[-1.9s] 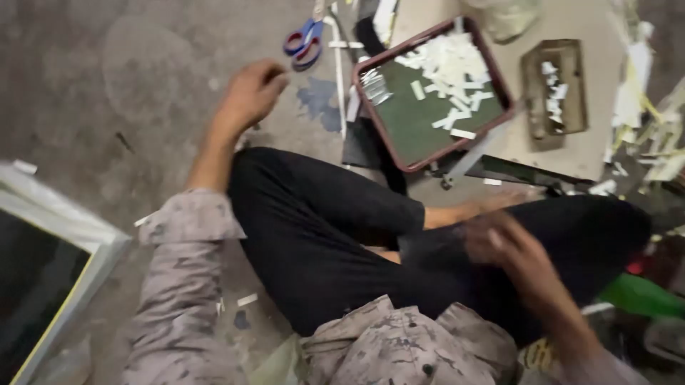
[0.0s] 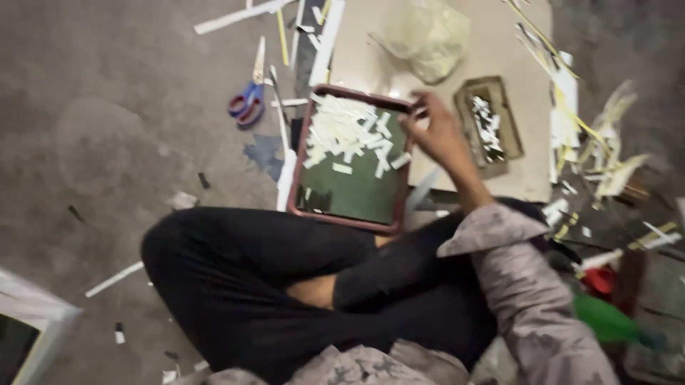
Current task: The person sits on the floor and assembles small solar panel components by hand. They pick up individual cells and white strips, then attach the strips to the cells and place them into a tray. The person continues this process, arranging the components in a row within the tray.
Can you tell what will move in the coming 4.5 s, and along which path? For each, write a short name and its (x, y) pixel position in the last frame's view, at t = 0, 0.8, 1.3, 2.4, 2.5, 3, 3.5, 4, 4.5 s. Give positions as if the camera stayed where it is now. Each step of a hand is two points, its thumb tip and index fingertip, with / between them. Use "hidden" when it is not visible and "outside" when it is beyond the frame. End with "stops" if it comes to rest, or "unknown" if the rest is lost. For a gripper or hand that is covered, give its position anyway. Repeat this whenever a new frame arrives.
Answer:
maroon tray with green base: (353, 158) (374, 129) stops
translucent plastic bag: (426, 38) (485, 70) (498, 71) (521, 63) (518, 64) (511, 72) (496, 83) (493, 85) (467, 87)
bunch of white paper strips: (340, 126) (358, 106) (370, 97) (458, 88) hidden hidden hidden hidden hidden
left hand: (271, 353)/(253, 325) (397, 126)/(363, 80) (362, 95)/(373, 81) (451, 76)/(453, 69) (454, 73)/(450, 71) (459, 86)/(454, 75) (451, 77)/(446, 77) (452, 76)/(450, 72) (442, 74)/(441, 71)
right hand: (400, 115)/(417, 90) (525, 94)/(525, 86) (515, 83)/(521, 73) (520, 79)/(541, 57) (511, 80)/(528, 62) (488, 79)/(513, 58) (501, 75)/(516, 74) (500, 77)/(513, 75) (484, 74)/(497, 70)

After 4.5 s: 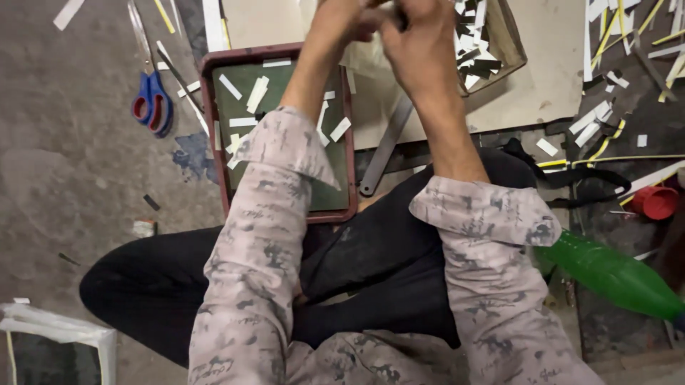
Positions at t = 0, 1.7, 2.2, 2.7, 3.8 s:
translucent plastic bag: (369, 37) (388, 39) (386, 45) (385, 43) (368, 58)
right hand: (365, 23)/(383, 7) outside/(430, 21) (434, 10)/(442, 30) (419, 2)/(438, 34) (410, 17)/(429, 44)

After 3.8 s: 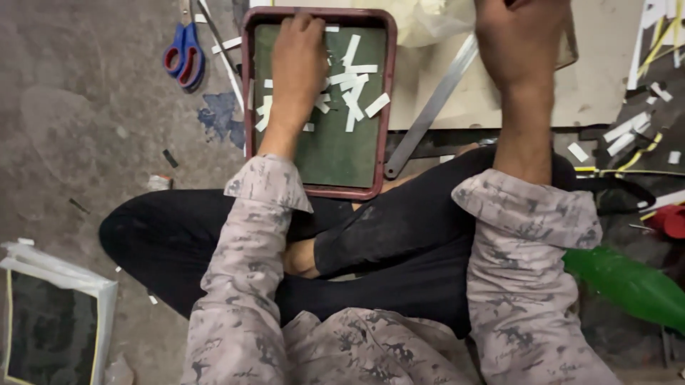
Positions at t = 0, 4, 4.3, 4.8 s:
translucent plastic bag: (430, 18) hidden (432, 37) (433, 37)
left hand: (319, 44)/(320, 28) (243, 80)/(244, 61) (254, 99)/(251, 89) (253, 95)/(251, 86)

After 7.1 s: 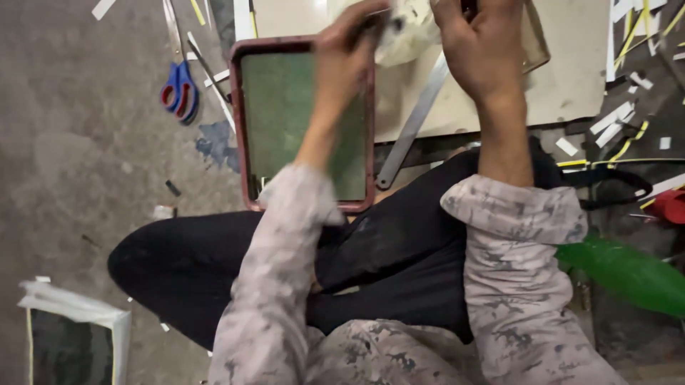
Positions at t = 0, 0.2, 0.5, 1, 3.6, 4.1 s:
maroon tray with green base: (304, 124) (304, 124) (304, 124) (304, 124) (279, 106) (322, 99)
translucent plastic bag: (407, 30) (416, 16) (396, 25) (392, 29) hidden hidden
small brown box of cells: (530, 37) (530, 37) (530, 37) (530, 37) (432, 41) (498, 12)
right hand: outside/(447, 14) outside/(458, 18) (473, 5)/(476, 28) (470, 9)/(469, 21) (401, 12)/outside (477, 66)/(494, 43)

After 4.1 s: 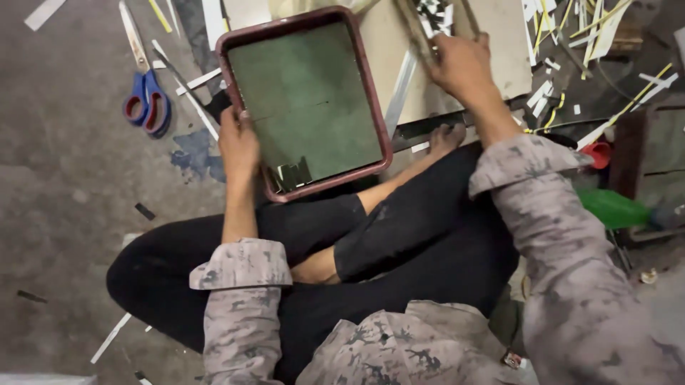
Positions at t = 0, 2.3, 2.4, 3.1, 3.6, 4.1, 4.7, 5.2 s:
maroon tray with green base: (305, 104) (271, 72) (271, 72) (271, 72) (271, 72) (271, 72) (271, 96) (267, 90)
small brown box of cells: (441, 24) (408, 56) stops
small dark solar cell: hidden (273, 124) (272, 121) (344, 104) (352, 110) stops
left hand: (244, 112)/(239, 106) (276, 117)/(270, 112) (277, 113)/(270, 105) (332, 90)/(337, 82) (330, 87)/(327, 73) (332, 103)/(330, 87) (215, 119)/(169, 83) (215, 121)/(184, 74)

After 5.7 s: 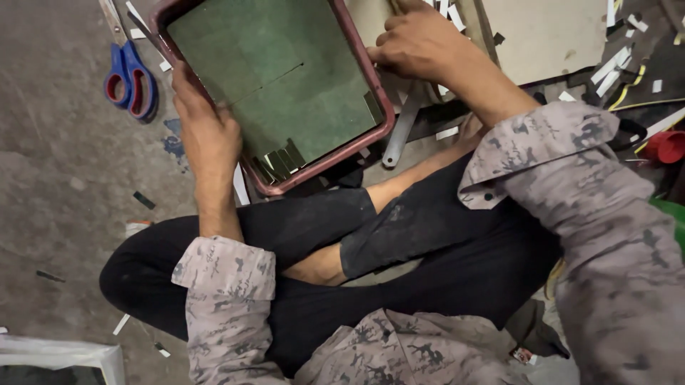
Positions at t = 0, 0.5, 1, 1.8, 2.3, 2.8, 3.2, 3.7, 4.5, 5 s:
small dark solar cell: hidden (377, 121) (359, 100) stops
small dark solar cell: hidden hidden hidden hidden hidden hidden (385, 71) (354, 99) (337, 100) (347, 104)
left hand: (218, 108)/(176, 59) (358, 114)/(371, 107) (346, 101)/(346, 94) (349, 95)/(339, 71) (328, 93)/(322, 74) (331, 101)/(329, 81) (349, 103)/(341, 71) (344, 100)/(346, 90) (335, 102)/(339, 95) (346, 104)/(341, 86)
right hand: (387, 62)/(388, 59) (380, 132)/(380, 113) (367, 112)/(364, 93) (392, 65)/(391, 57) (415, 70)/(415, 67) (412, 68)/(410, 65) (388, 78)/(394, 67) (360, 107)/(356, 85) (374, 105)/(377, 97) (399, 30)/(384, 68)

